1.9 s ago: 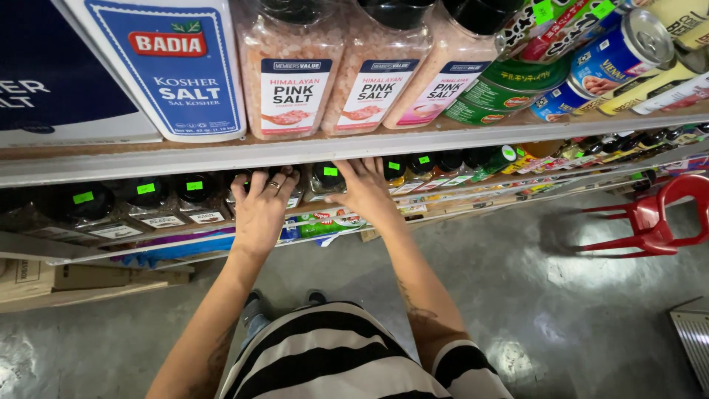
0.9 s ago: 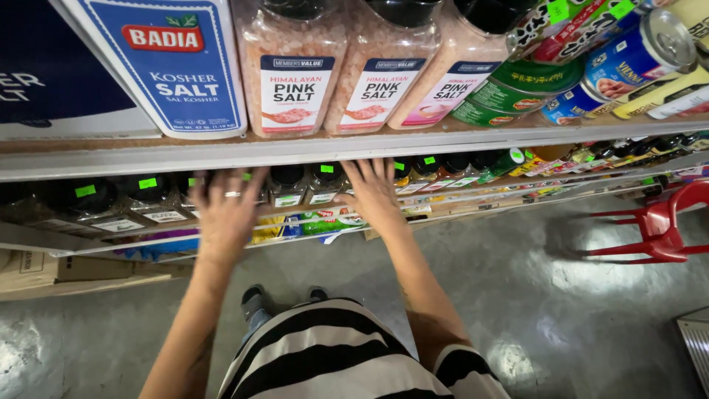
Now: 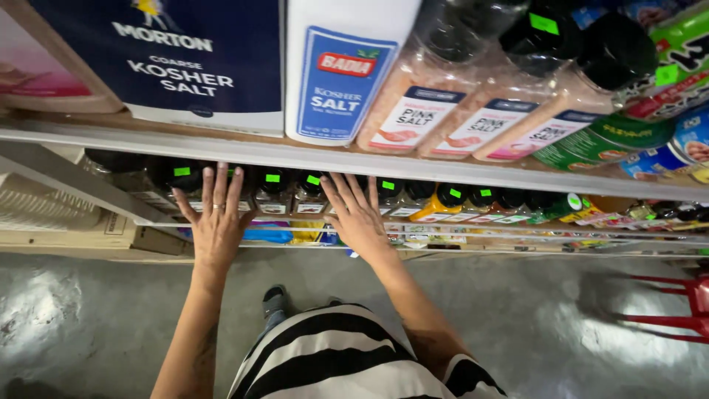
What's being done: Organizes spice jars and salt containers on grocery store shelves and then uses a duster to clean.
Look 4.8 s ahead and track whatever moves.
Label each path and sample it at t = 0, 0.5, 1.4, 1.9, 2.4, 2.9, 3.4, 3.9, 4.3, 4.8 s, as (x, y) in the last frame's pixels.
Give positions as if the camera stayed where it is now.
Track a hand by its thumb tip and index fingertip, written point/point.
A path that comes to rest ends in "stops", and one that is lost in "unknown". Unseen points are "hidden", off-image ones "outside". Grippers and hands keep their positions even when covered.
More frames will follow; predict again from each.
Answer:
teal microfiber duster: hidden hidden hidden (407, 269) (372, 313) outside (454, 294) (335, 287) (248, 262) (212, 265)
left hand: (257, 208)/(236, 170) (392, 301)/(418, 277) (411, 218)/(414, 211) (392, 257)/(392, 254) (395, 349)/(420, 337) outside (454, 383)/(435, 321) (307, 373)/(295, 318) (186, 339)/(192, 287) (198, 321)/(188, 266)
right hand: (325, 218)/(325, 179) (400, 298)/(404, 256) (432, 376)/(426, 371) (414, 361)/(421, 347) unknown

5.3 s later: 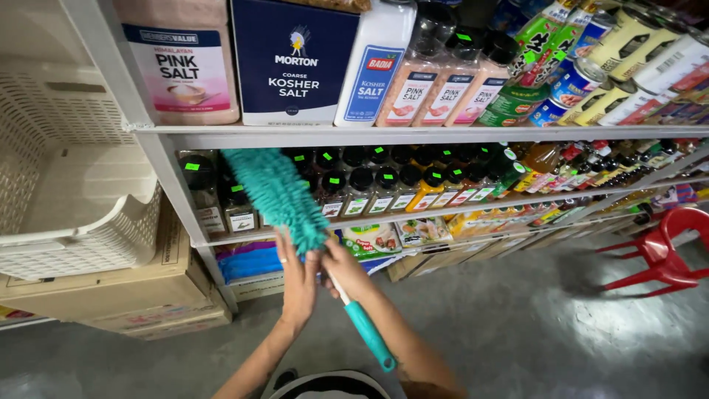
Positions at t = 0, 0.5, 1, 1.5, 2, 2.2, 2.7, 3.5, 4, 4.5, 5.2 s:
teal microfiber duster: (297, 217) (390, 215) (427, 207) (389, 225) (497, 320) (461, 359) (451, 387) outside outside (448, 353) (337, 357)
small green price sticker: hidden hidden hidden (405, 292) (405, 292) (405, 292) (405, 292) (407, 298) (489, 282) (466, 277) (423, 269)
left hand: (314, 254)/(286, 229) (358, 259)/(346, 227) (365, 263)/(357, 234) (373, 258)/(366, 237) (488, 282)/(478, 276) (531, 317)/(518, 313) (409, 326)/(405, 314) (407, 296)/(404, 294) (481, 270)/(487, 278) (480, 283)/(478, 282) (421, 279)/(425, 272)
right hand: (319, 253)/(317, 240) (392, 240)/(392, 241) (425, 233)/(425, 235) (397, 271)/(401, 258) (492, 359)/(497, 352) (460, 389)/(464, 386) outside outside outside (497, 397)/(489, 369) (446, 280)/(438, 266)

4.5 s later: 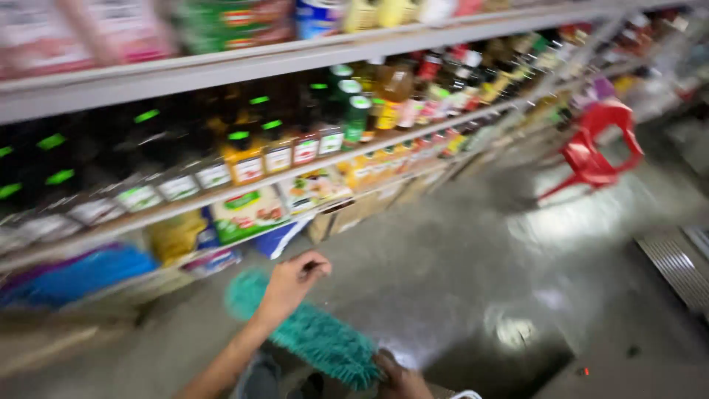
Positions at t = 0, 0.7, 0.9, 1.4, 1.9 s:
teal microfiber duster: (327, 344) outside outside outside outside
small green price sticker: (331, 257) (232, 272) (189, 279) (124, 236) hidden
left hand: (326, 271)/(327, 269) (232, 286)/(234, 276) (180, 284)/(179, 267) (112, 244)/(93, 214) (86, 167)/(78, 160)
right hand: (382, 384)/(373, 354) (173, 322)/(148, 305) (179, 275)/(177, 257) (120, 242)/(126, 231) (131, 166)/(132, 160)

